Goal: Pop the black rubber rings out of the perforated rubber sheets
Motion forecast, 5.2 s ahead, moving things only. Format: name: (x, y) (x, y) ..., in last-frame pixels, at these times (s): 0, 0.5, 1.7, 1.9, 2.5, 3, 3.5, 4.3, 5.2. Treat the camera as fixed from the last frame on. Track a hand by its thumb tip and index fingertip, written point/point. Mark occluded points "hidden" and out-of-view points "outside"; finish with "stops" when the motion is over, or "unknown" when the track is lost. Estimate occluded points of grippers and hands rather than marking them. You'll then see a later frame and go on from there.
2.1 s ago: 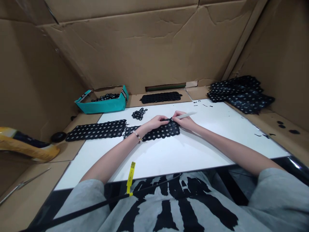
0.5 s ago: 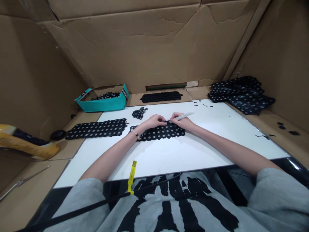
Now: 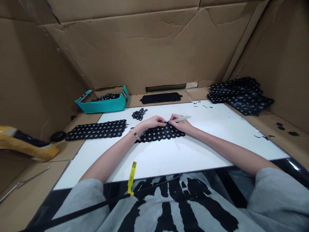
white pen-shaped craft knife: (179, 119) (181, 118) (179, 119) (182, 117) (185, 116) (180, 119) (182, 112) (173, 121) (173, 119)
left hand: (167, 125)/(166, 126) (166, 126)/(165, 125) (167, 127)/(166, 125) (169, 127)/(168, 125) (170, 124)/(167, 125) (169, 124)/(167, 127) (162, 126)/(161, 124) (160, 125)/(160, 126) (159, 127)/(157, 126)
right hand: (171, 121)/(172, 123) (170, 121)/(171, 123) (168, 121)/(170, 123) (170, 121)/(171, 122) (173, 120)/(174, 122) (171, 122)/(172, 123) (171, 119)/(173, 120) (162, 123)/(165, 124) (162, 122)/(164, 124)

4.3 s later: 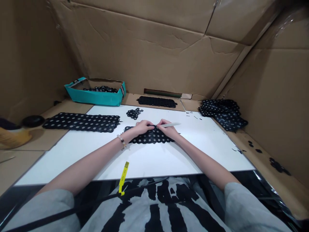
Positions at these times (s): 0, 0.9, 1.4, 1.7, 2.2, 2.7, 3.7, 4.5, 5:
black perforated rubber sheet: (150, 135) (153, 134) (154, 134) (155, 134) (155, 134) (156, 135) (155, 135) (155, 134) (159, 133)

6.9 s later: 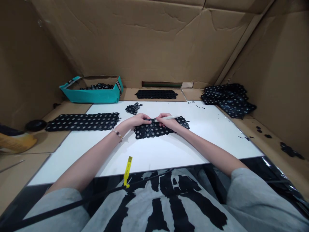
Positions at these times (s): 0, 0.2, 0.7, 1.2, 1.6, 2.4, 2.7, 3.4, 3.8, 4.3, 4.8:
black perforated rubber sheet: (161, 128) (161, 127) (166, 126) (166, 126) (166, 127) (169, 126) (169, 127) (172, 126) stops
left hand: (153, 124)/(151, 124) (154, 123)/(151, 124) (153, 124)/(151, 122) (154, 122)/(152, 123) (153, 124)/(152, 124) (152, 123)/(150, 123) (153, 123)/(151, 124) (153, 120)/(149, 122) (152, 121)/(149, 123) (150, 125)/(144, 125) (151, 126)/(145, 125)

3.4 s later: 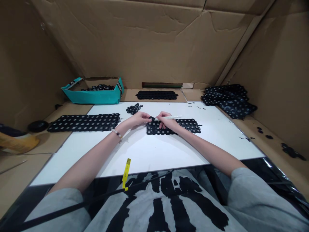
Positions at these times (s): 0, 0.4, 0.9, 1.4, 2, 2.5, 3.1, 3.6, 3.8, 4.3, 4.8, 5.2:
black perforated rubber sheet: (172, 126) (172, 126) (173, 126) (173, 126) (173, 125) (172, 125) (170, 125) (169, 126) (168, 126) (164, 127) stops
left hand: (154, 121)/(150, 122) (153, 122)/(149, 123) (151, 126)/(144, 125) (152, 126)/(146, 125) (155, 125)/(151, 125) (156, 123)/(150, 123) (154, 123)/(152, 121) (155, 126)/(151, 125) (155, 126)/(150, 126) (154, 126)/(152, 123) (155, 126)/(150, 126) (154, 126)/(148, 126)

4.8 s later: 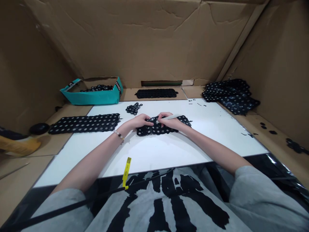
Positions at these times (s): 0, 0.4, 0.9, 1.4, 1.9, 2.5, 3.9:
black perforated rubber sheet: (164, 126) (162, 125) (157, 126) (158, 126) (157, 126) (153, 127) (152, 128)

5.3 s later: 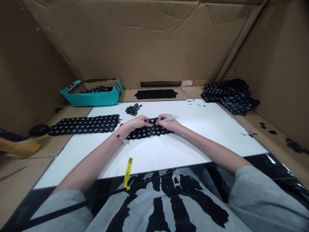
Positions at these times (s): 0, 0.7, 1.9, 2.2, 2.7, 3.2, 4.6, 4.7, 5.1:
black perforated rubber sheet: (149, 128) (145, 129) (142, 129) (141, 129) (139, 130) stops
white pen-shaped craft knife: (168, 119) (169, 117) (170, 116) (169, 118) (170, 116) (170, 117) (174, 113) (174, 113) (170, 118)
left hand: (154, 127)/(150, 127) (156, 127)/(150, 126) (156, 126)/(152, 125) (155, 125)/(151, 126) (154, 126)/(152, 124) (156, 124)/(150, 125) (158, 122)/(155, 123) stops
right hand: (158, 122)/(159, 124) (160, 122)/(160, 123) (159, 120)/(161, 121) (159, 121)/(160, 123) (160, 119)/(162, 120) (159, 120)/(161, 122) (161, 117)/(165, 117) (161, 118)/(164, 118) (159, 119)/(161, 120)

